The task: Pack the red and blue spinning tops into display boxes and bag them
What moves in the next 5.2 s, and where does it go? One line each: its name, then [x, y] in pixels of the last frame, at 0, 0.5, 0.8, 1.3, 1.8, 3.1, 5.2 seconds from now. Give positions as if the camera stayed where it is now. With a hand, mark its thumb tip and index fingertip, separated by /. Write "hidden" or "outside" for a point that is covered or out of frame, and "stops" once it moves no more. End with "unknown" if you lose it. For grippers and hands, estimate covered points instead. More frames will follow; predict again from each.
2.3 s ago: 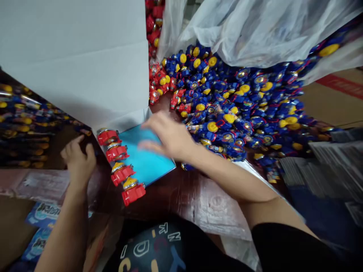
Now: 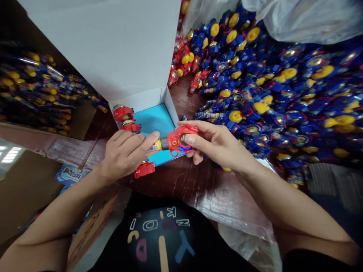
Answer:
red spinning top: [181, 141] [191, 161] [179, 159] [186, 155] stops
red spinning top: hidden hidden hidden hidden [189, 85] [153, 120] [180, 136]
candy tube handle: [153, 145] hidden hidden hidden hidden [132, 138] hidden
left hand: [156, 150]/[160, 134] [153, 170]/[153, 148] [152, 167]/[151, 148] unknown
right hand: [183, 140]/[175, 125] [200, 157]/[181, 151] [188, 157]/[172, 148] [188, 116]/[186, 95] [189, 92]/[189, 83] [158, 126]/[161, 125] [177, 104]/[179, 98]

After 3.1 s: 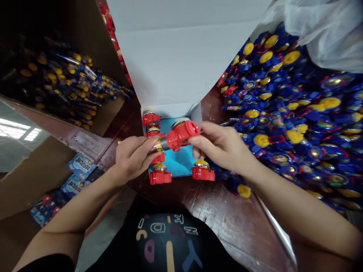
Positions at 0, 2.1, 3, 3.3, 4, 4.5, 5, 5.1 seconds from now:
red spinning top: [183, 134] [202, 153] stops
blue spinning top: hidden [216, 117] [166, 122] [170, 115] stops
blue spinning top: hidden hidden hidden hidden hidden [189, 139] [173, 134] [174, 131]
left hand: [158, 150]/[161, 138] [156, 106]/[143, 93] [149, 101]/[146, 108] [150, 102]/[147, 108] [164, 128]/[171, 118] [170, 119]/[176, 117] [159, 141]/[162, 137] [161, 140]/[163, 135]
right hand: [189, 141]/[187, 138] [210, 122]/[211, 114] [176, 128]/[157, 123] [175, 123]/[160, 116] [262, 130]/[298, 110] [186, 149]/[188, 133] [167, 145]/[171, 126] [168, 141]/[171, 124]

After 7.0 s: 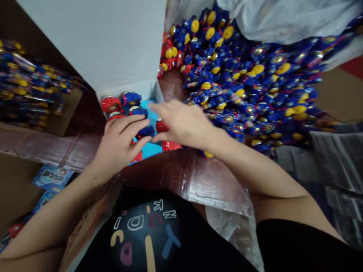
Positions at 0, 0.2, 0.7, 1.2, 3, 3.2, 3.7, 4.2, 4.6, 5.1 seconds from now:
blue spinning top: hidden [215, 140] [201, 150] [163, 139] [154, 150] stops
blue spinning top: hidden hidden hidden hidden [180, 63] [174, 67] [152, 100] [154, 96] [152, 94] [150, 93]
blue spinning top: hidden hidden hidden hidden hidden hidden hidden hidden [203, 101] [200, 75]
left hand: [149, 138]/[151, 125] [145, 133]/[150, 133] [152, 175]/[143, 139] unknown
right hand: [157, 131]/[155, 107] [214, 140]/[214, 121] [222, 161]/[222, 140] [168, 150]/[157, 118] unknown

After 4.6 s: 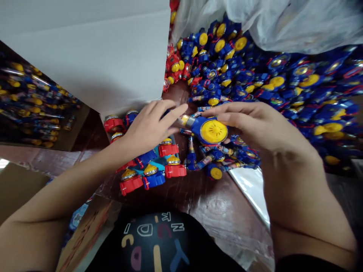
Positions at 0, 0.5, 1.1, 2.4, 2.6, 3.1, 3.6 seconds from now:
blue spinning top: [209, 131] [206, 102] [168, 131] [159, 131] [159, 131] [159, 131] hidden
left hand: [176, 127]/[181, 109] [172, 150]/[169, 136] [107, 158]/[100, 137] [154, 186]/[152, 174] [154, 186]/[153, 176] unknown
right hand: [215, 112]/[203, 112] [202, 121]/[209, 85] [179, 133]/[158, 131] [178, 182]/[171, 164] [178, 172]/[168, 161] [212, 76]/[174, 94] [176, 154]/[182, 145]

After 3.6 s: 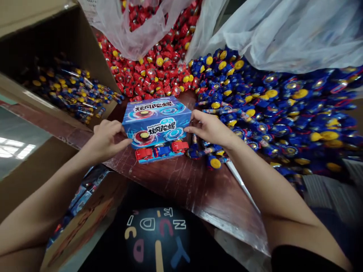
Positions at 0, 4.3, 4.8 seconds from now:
blue display box with white-lined lid: [158, 127] [156, 126] [147, 171]
red spinning top: [180, 147] [180, 147] [153, 215]
blue spinning top: [162, 150] [162, 150] [132, 205]
clear plastic bag: hidden [154, 187] [131, 231]
right hand: [183, 127]/[188, 124] [180, 160]/[182, 163] [169, 223]/[173, 225]

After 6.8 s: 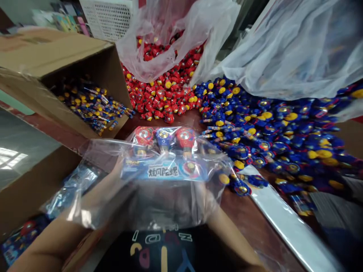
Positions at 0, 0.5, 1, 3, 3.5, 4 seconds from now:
blue display box with white-lined lid: hidden hidden [183, 146] [166, 146] stops
clear plastic bag: hidden hidden [191, 150] [164, 137] stops

